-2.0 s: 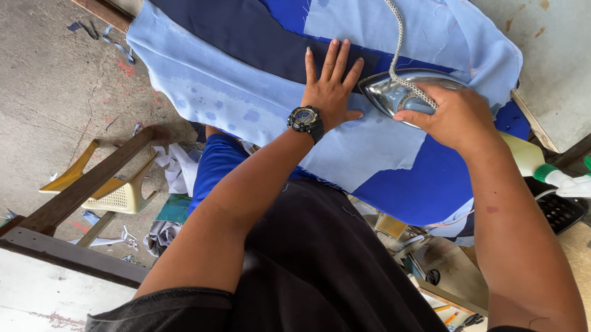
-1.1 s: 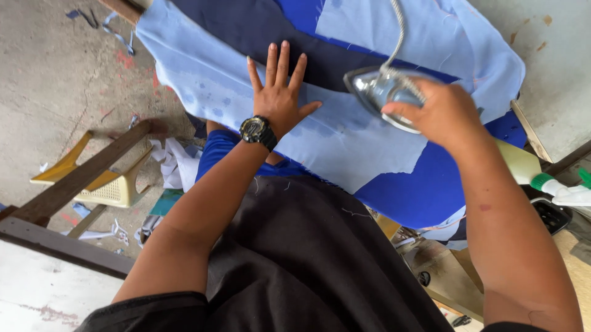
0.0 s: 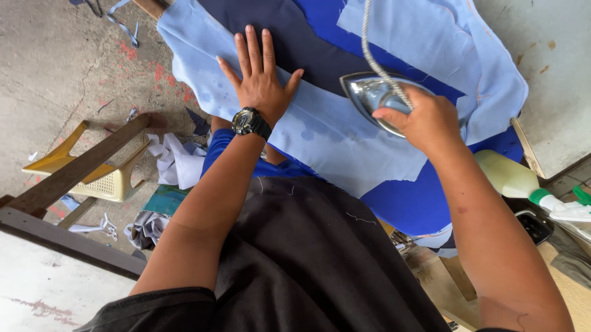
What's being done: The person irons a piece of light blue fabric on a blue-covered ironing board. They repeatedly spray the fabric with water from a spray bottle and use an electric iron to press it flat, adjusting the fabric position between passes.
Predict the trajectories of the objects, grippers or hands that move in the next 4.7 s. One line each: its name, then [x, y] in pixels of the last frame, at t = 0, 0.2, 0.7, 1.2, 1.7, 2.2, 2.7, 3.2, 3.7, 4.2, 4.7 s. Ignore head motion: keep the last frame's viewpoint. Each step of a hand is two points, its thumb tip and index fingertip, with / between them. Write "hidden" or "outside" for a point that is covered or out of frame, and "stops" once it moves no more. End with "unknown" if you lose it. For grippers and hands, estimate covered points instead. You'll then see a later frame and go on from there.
blue and chrome electric iron: [390, 103] [378, 101] [366, 102] [409, 120] [396, 100] [319, 92] [281, 49] outside outside outside outside
light blue and navy fabric panel: [291, 92] [291, 92] [291, 92] [291, 92] [291, 92] [291, 92] [280, 79] [138, 119] outside [26, 288] outside
left hand: [303, 69]/[266, 31] [301, 66]/[263, 30] [292, 64]/[250, 29] [291, 63]/[244, 28] [285, 63]/[246, 26] [258, 51]/[215, 18] [210, 9]/[205, 8] outside outside outside outside
right hand: [376, 111]/[393, 90] [359, 111]/[379, 92] [349, 111]/[370, 89] [403, 125]/[420, 108] [390, 100]/[407, 87] [297, 103]/[327, 78] [306, 11]/[318, 30] outside outside outside [277, 34]/[298, 27]

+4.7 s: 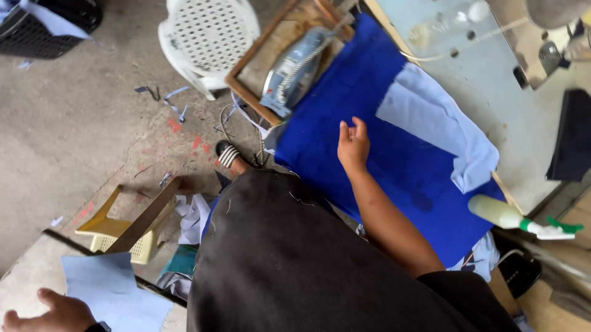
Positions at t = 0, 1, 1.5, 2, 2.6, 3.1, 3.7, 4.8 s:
light blue and navy fabric panel: [441, 122] [454, 126] [440, 199] [424, 178] [411, 213] [395, 196] [407, 199] [409, 198]
left hand: [37, 291]/[8, 315] [314, 162]/[311, 146] [414, 193]/[413, 192] [396, 201]/[393, 201] [340, 179]/[338, 175] [354, 135]/[349, 136] [349, 128]/[341, 126] [381, 189]/[386, 164]
right hand: [344, 123]/[353, 119] [455, 133]/[457, 135] [464, 183]/[460, 181] [390, 178]/[396, 158] [454, 240]/[450, 236] [450, 227]/[446, 227] [461, 242]/[471, 238] [396, 209]/[418, 198]

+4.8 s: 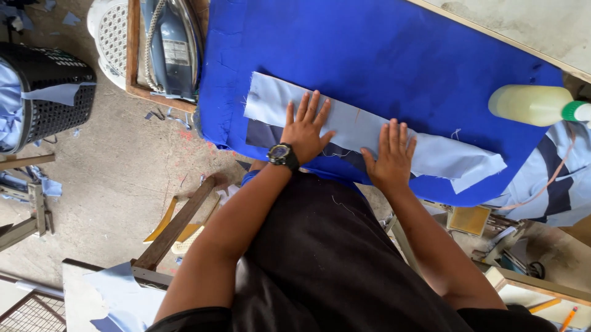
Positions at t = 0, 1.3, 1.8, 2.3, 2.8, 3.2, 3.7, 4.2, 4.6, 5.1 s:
spray bottle with green and white nozzle: [536, 105] [423, 122] [294, 163] [292, 163] [331, 163] [343, 168] [363, 173] [386, 188] [392, 192] [403, 202]
left hand: [334, 132]/[328, 100] [336, 155]/[316, 113] [310, 180]/[298, 149] [295, 173]/[281, 143] [234, 197]/[229, 197] [236, 212]/[232, 216] [234, 203]/[230, 207] [234, 195]/[230, 199] [235, 194]/[230, 198] [234, 189]/[230, 192]
right hand: [362, 149]/[385, 124] [458, 104]/[467, 92] [266, 132]/[273, 125] [269, 124]/[280, 118] [303, 131]/[314, 120] [313, 132]/[326, 127] [339, 139]/[350, 134] [365, 151]/[374, 148] [368, 157]/[380, 153] [388, 161]/[402, 159]

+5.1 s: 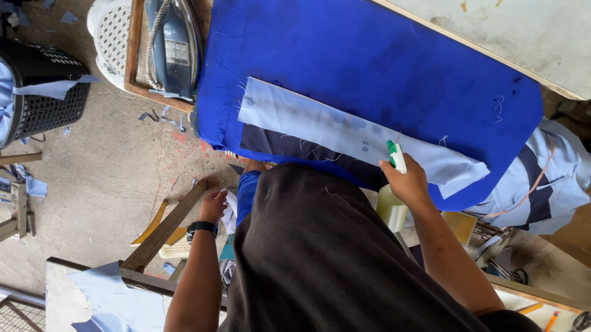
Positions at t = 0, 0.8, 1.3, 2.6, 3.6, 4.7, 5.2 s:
blue and chrome electric iron: [173, 49] [173, 49] [173, 49] [173, 49] [220, 66] [394, 130] [340, 108]
spray bottle with green and white nozzle: [392, 203] [387, 196] [389, 198] [486, 72] [503, 71] stops
left hand: [227, 189]/[222, 193] [229, 188]/[223, 191] [230, 190]/[223, 194] [187, 210]/[189, 214] [153, 198]/[158, 199] [307, 132]/[300, 103] [274, 111]/[265, 85]
right hand: [379, 162]/[391, 162] [370, 160]/[382, 159] [372, 156]/[388, 155] [502, 77]/[504, 95] [167, 26]/[185, 35] [369, 138]/[376, 116] [303, 112]/[320, 88]

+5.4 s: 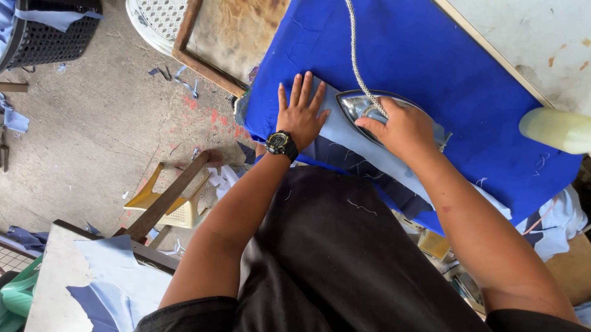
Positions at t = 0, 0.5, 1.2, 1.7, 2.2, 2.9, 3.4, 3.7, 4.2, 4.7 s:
blue and chrome electric iron: [386, 118] [360, 100] [371, 109] [383, 117] [468, 174] [480, 185] [433, 156] [410, 138] [374, 109] [343, 92]
light blue and navy fabric panel: [379, 155] [379, 155] [379, 155] [379, 155] [379, 155] [394, 158] [390, 160] [387, 157] [380, 154] [363, 149]
left hand: [329, 112]/[323, 83] [307, 103]/[292, 73] [305, 104]/[292, 74] [330, 116]/[320, 84] [360, 133]/[353, 103] [340, 102]/[346, 85] [320, 87]/[325, 90] [321, 81]/[322, 84] [306, 77]/[311, 82] [247, 133]/[244, 132]
right hand: [358, 120]/[379, 99] [327, 100]/[349, 79] [343, 111]/[364, 92] [356, 121]/[378, 100] [453, 183]/[462, 166] [464, 198]/[473, 175] [412, 165]/[430, 144] [386, 142]/[407, 121] [345, 110]/[369, 95] [317, 86]/[338, 69]

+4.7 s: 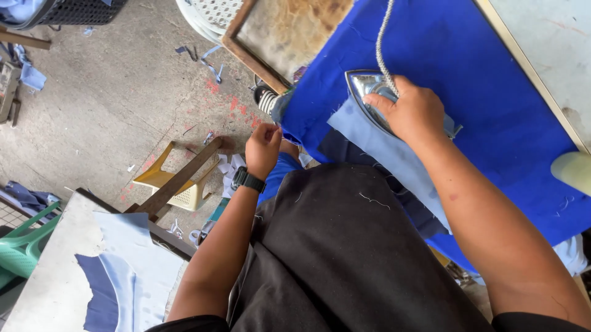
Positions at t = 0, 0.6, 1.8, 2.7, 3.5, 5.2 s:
blue and chrome electric iron: [388, 106] [283, 52] [278, 39] stops
light blue and navy fabric panel: [402, 166] [402, 166] [427, 185] [427, 172] [430, 167] [430, 167]
spray bottle with green and white nozzle: [574, 172] [574, 172] [574, 172] [574, 172] [574, 172] [558, 188]
left hand: [281, 130]/[277, 128] [236, 165]/[236, 167] [337, 136]/[346, 124] [387, 83]/[390, 83] [353, 131]/[346, 116] [361, 177]/[356, 162]
right hand: [368, 98]/[389, 84] outside/[300, 4] [455, 236]/[462, 235] [533, 211]/[537, 208] [430, 219]/[433, 216] outside

